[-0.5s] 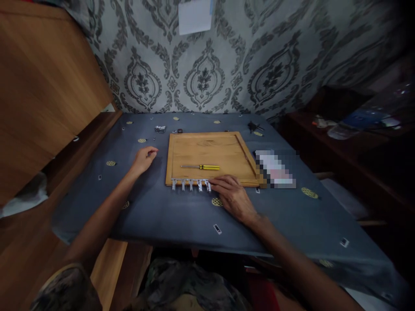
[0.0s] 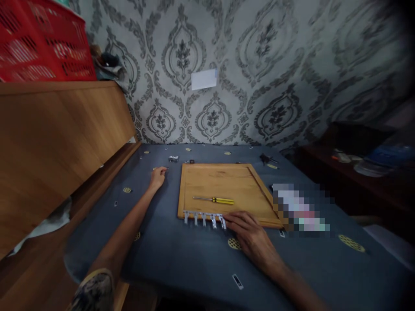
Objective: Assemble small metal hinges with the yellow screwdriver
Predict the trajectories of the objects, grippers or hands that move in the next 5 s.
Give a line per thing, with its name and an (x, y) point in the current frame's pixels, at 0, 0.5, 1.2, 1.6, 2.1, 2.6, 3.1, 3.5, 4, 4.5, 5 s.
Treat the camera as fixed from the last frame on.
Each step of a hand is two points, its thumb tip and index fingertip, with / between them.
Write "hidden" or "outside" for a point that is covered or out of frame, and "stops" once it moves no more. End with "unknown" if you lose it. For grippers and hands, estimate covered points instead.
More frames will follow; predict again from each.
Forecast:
small metal screw: hidden hidden hidden hidden (213, 196) (221, 210) (221, 211) (221, 212) (223, 216) (221, 226) (220, 237)

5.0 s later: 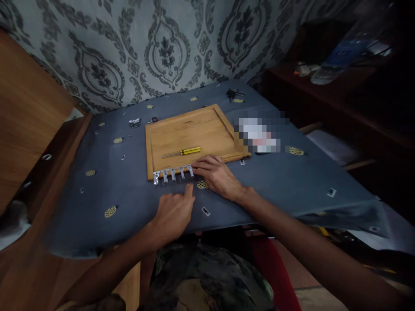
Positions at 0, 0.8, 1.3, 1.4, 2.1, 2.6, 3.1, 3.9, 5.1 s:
small metal screw: (191, 183) (182, 191) (185, 180) (185, 177) (189, 162) (190, 162) (190, 162) (190, 162) (190, 166)
left hand: (190, 196)/(188, 186) (176, 194)/(181, 192) (181, 192)/(182, 195) (180, 193)/(182, 195) (185, 162)/(185, 165) (186, 162)/(184, 164) (187, 162)/(186, 166) (186, 162)/(185, 166) (194, 178)/(185, 172)

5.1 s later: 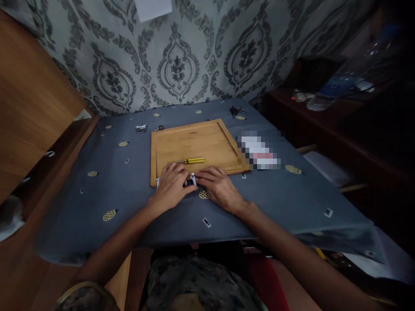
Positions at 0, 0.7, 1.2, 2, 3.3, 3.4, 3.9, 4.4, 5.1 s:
yellow screwdriver: (189, 161) (190, 161) (213, 155) (213, 159) (206, 163) (205, 163) (204, 162) (197, 160) (187, 158)
right hand: (203, 183)/(192, 183) (201, 162)/(193, 156) (222, 143)/(223, 152) (220, 147)/(224, 156) (209, 154)/(211, 158) (208, 154)/(210, 158) (206, 154)/(208, 158) (195, 153)/(197, 150) (185, 155)/(192, 149)

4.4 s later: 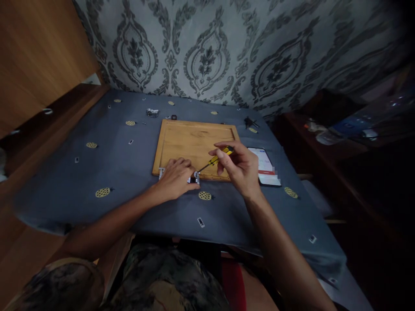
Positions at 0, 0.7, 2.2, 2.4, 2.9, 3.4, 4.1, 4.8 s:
yellow screwdriver: (216, 159) (207, 154) (215, 155) (219, 156) (216, 156) stops
right hand: (215, 152)/(215, 149) (206, 151)/(211, 146) (211, 151)/(219, 154) (217, 149)/(225, 153) (212, 151)/(221, 155) (208, 156)/(211, 153) stops

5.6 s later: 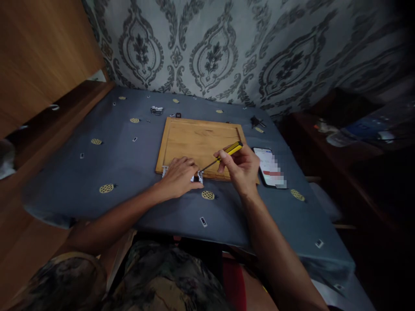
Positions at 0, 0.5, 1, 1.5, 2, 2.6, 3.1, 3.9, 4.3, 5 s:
yellow screwdriver: (222, 155) (218, 154) (211, 149) (212, 152) (213, 153) (227, 152) (229, 157) (228, 166) (220, 159) (218, 157)
right hand: (216, 153)/(224, 155) (216, 153)/(214, 149) (207, 146)/(211, 147) (205, 152)/(214, 149) (204, 153)/(214, 152) (220, 147)/(226, 151) (229, 154)/(228, 155) (227, 160)/(227, 165) (212, 159)/(216, 155) (210, 157)/(214, 154)

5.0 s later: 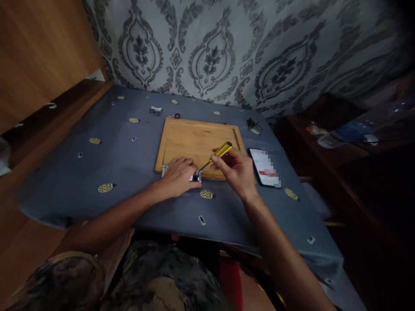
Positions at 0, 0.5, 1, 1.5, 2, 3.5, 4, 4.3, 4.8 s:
yellow screwdriver: (217, 156) (217, 157) (217, 157) (214, 157) (214, 156) (225, 161) (219, 161) (215, 160) (213, 157)
right hand: (209, 157)/(212, 154) (213, 154)/(212, 148) (214, 153)/(213, 148) (207, 153)/(215, 156) (205, 153)/(215, 156) (228, 150)/(231, 160) (213, 159)/(218, 159) (207, 161)/(212, 159) (202, 156)/(219, 160)

